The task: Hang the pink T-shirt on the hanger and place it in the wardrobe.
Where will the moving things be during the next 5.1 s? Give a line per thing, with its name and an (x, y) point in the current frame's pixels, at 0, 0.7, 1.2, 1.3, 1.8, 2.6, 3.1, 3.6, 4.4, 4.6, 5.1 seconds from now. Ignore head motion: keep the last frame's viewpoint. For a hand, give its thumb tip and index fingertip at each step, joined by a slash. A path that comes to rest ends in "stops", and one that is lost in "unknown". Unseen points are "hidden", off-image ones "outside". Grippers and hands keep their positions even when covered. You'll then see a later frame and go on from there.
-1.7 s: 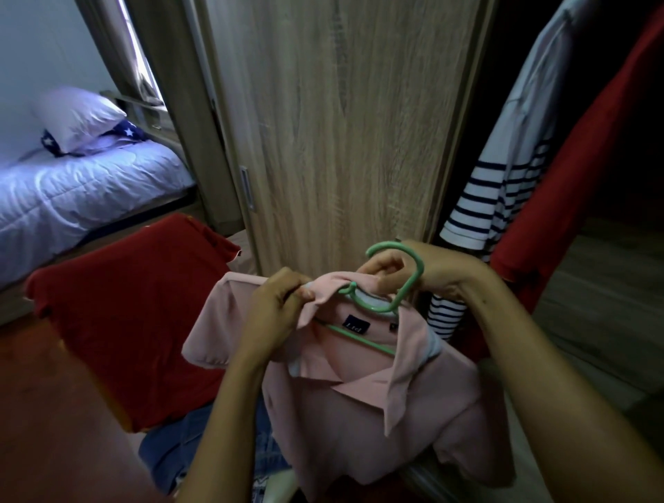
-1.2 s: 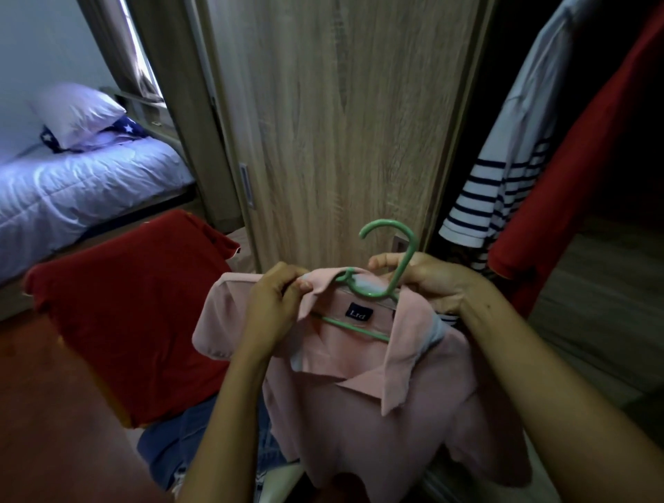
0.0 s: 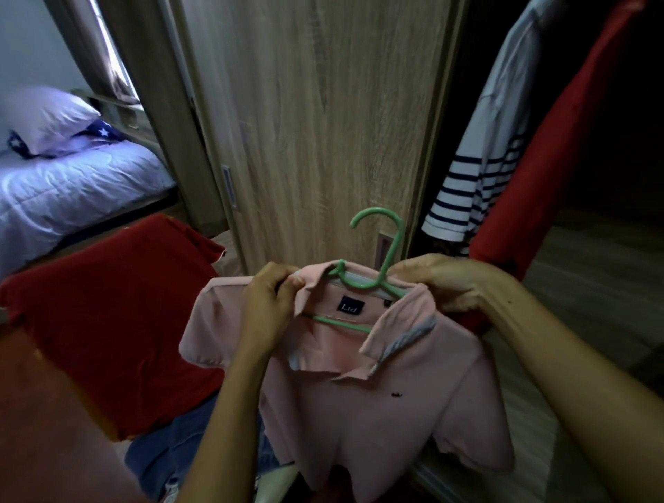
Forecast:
pink polo shirt: (348, 384) (321, 372) (333, 382) (334, 381) (330, 366) (320, 358) (331, 345) (325, 347) (320, 349) (321, 348) (317, 360)
green plastic hanger: (359, 288) (352, 274) (344, 274) (343, 271) (338, 256) (323, 245) (329, 221) (322, 229) (311, 229) (317, 229) (314, 241)
left hand: (297, 276)/(304, 276) (289, 274)/(297, 273) (281, 272)/(289, 271) (281, 269)/(289, 270) (275, 259)/(281, 260) (258, 245)/(266, 246) (274, 254)/(276, 261) (257, 259)/(258, 260) (261, 201)/(270, 202) (265, 202)/(275, 215) (249, 238)/(254, 243)
right hand: (389, 284)/(385, 284) (402, 259)/(393, 265) (400, 266)/(399, 269) (396, 274)/(405, 269) (394, 281)/(422, 263) (386, 261)/(392, 265) (392, 242)/(398, 252) (388, 247)/(389, 256) (376, 245)/(377, 253) (383, 246)/(382, 255) (373, 236)/(367, 227)

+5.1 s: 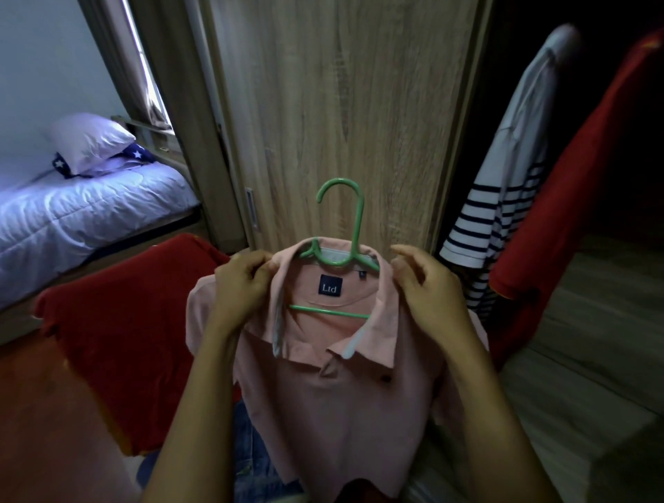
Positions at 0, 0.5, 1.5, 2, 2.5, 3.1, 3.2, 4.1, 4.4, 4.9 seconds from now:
pink polo shirt: (334, 384) (339, 386) (358, 373) (454, 437) outside (622, 394) (634, 335) outside outside outside
green plastic hanger: (334, 264) (343, 260) (366, 251) (494, 315) (634, 423) outside outside outside outside hidden
left hand: (272, 260)/(275, 265) (279, 258)/(285, 258) (312, 240)/(316, 247) (431, 290)/(426, 299) (523, 352)/(523, 336) (495, 140)/(497, 108) (499, 95)/(488, 42) (477, 13)/outside (479, 11)/outside (430, 10)/outside
right hand: (391, 262)/(386, 253) (393, 254)/(386, 254) (442, 290)/(441, 292) (582, 397)/(580, 404) outside outside outside outside outside outside/(662, 11)

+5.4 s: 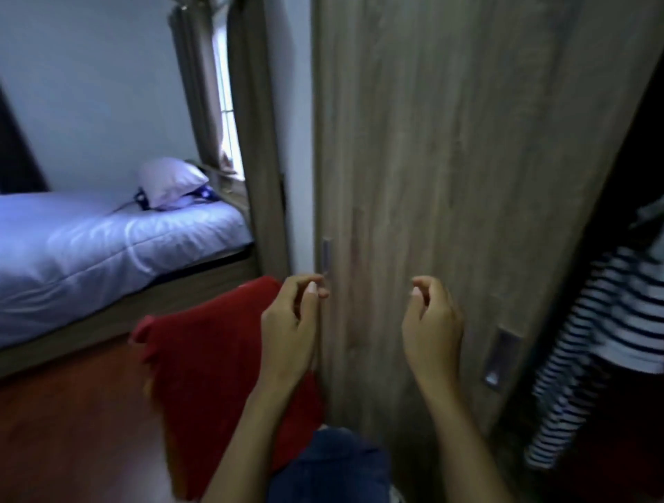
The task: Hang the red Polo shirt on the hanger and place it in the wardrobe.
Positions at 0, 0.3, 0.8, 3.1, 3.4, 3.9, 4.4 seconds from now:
red polo shirt with white trim: (223, 373) (223, 373) (229, 351) (234, 352) (237, 354) (255, 341) (286, 318)
left hand: (312, 284)/(322, 281) (207, 341)/(219, 334) (131, 334)/(139, 342) (162, 362)/(160, 359) (174, 357)/(161, 367) (244, 309)/(235, 303) (213, 317)/(224, 320)
right hand: (420, 290)/(413, 277) (320, 313)/(312, 307) (275, 293)/(268, 291) (243, 281)/(242, 283) (260, 272)/(255, 262) (245, 250)/(243, 247) (303, 208)/(296, 207)

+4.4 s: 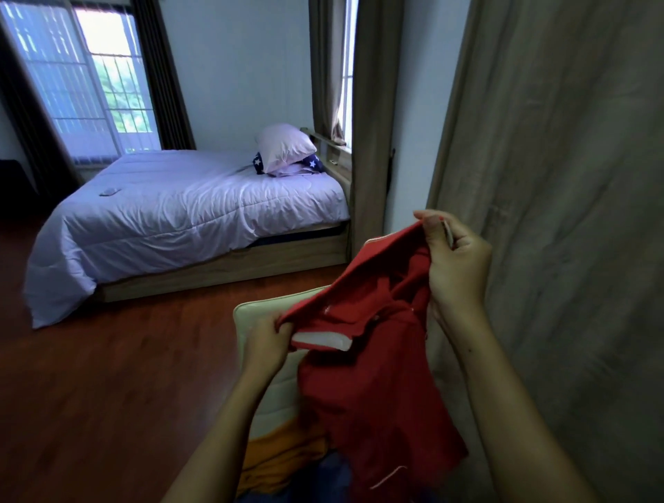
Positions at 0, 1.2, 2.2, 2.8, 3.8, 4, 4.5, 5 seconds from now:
red polo shirt with white trim: (373, 368) outside hidden hidden outside outside outside outside
left hand: (289, 322)/(300, 330) (530, 348)/(547, 345) unknown

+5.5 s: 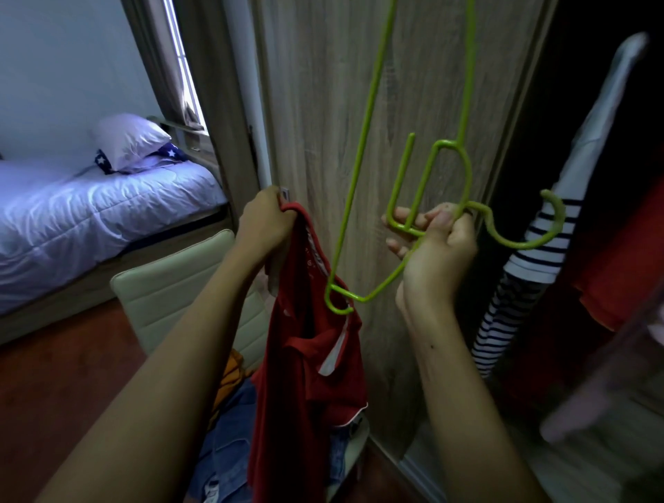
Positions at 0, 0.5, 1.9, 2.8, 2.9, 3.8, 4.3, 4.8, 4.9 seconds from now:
red polo shirt with white trim: (309, 353) (307, 356) (321, 324) (364, 356) (359, 353) (332, 352) (323, 342) (334, 345) (337, 345)
lime-yellow plastic hanger: (420, 187) (352, 258) (363, 272) (366, 249) (368, 250) (343, 264) (327, 246) (325, 246) (327, 251)
left hand: (290, 209)/(286, 210) (278, 205)/(273, 207) (269, 196)/(259, 194) (310, 226)/(306, 221) (294, 223)/(287, 213) (276, 253)/(274, 253) (251, 252)/(253, 244) (249, 249)/(251, 240) (252, 249)/(257, 239)
right hand: (448, 215)/(429, 216) (389, 265)/(376, 274) (400, 256)/(385, 288) (372, 213)/(369, 244) (375, 213)/(373, 245) (407, 241)/(404, 247) (469, 217)/(436, 229) (390, 232)/(384, 228) (399, 226)/(390, 218)

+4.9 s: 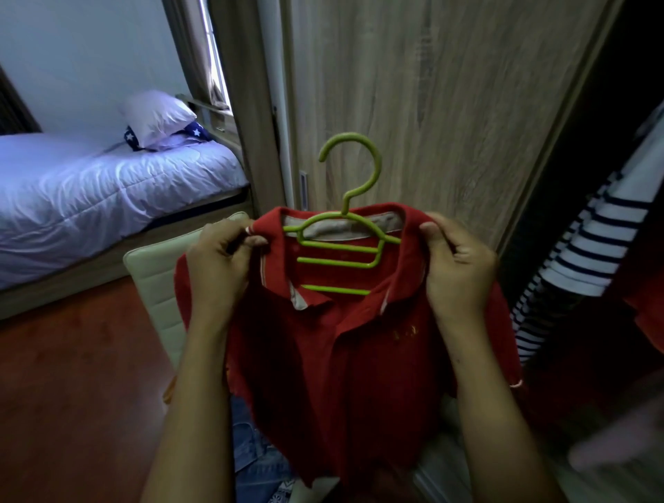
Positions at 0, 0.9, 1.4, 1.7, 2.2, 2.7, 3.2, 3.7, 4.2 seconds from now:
red polo shirt with white trim: (342, 347) (362, 352) (368, 352) (393, 375) (493, 478) outside outside outside outside
lime-yellow plastic hanger: (339, 244) (373, 239) (388, 241) (418, 258) (550, 385) outside outside outside outside
left hand: (258, 236)/(264, 225) (241, 245)/(246, 243) (265, 216)/(273, 213) (338, 235)/(339, 239) (472, 317)/(472, 324) (581, 403)/(588, 382) (644, 217)/(642, 181) (656, 9)/outside (616, 1)/outside
right hand: (423, 220)/(413, 210) (433, 243)/(436, 238) (448, 250)/(449, 245) (483, 276)/(486, 265) outside outside outside outside outside

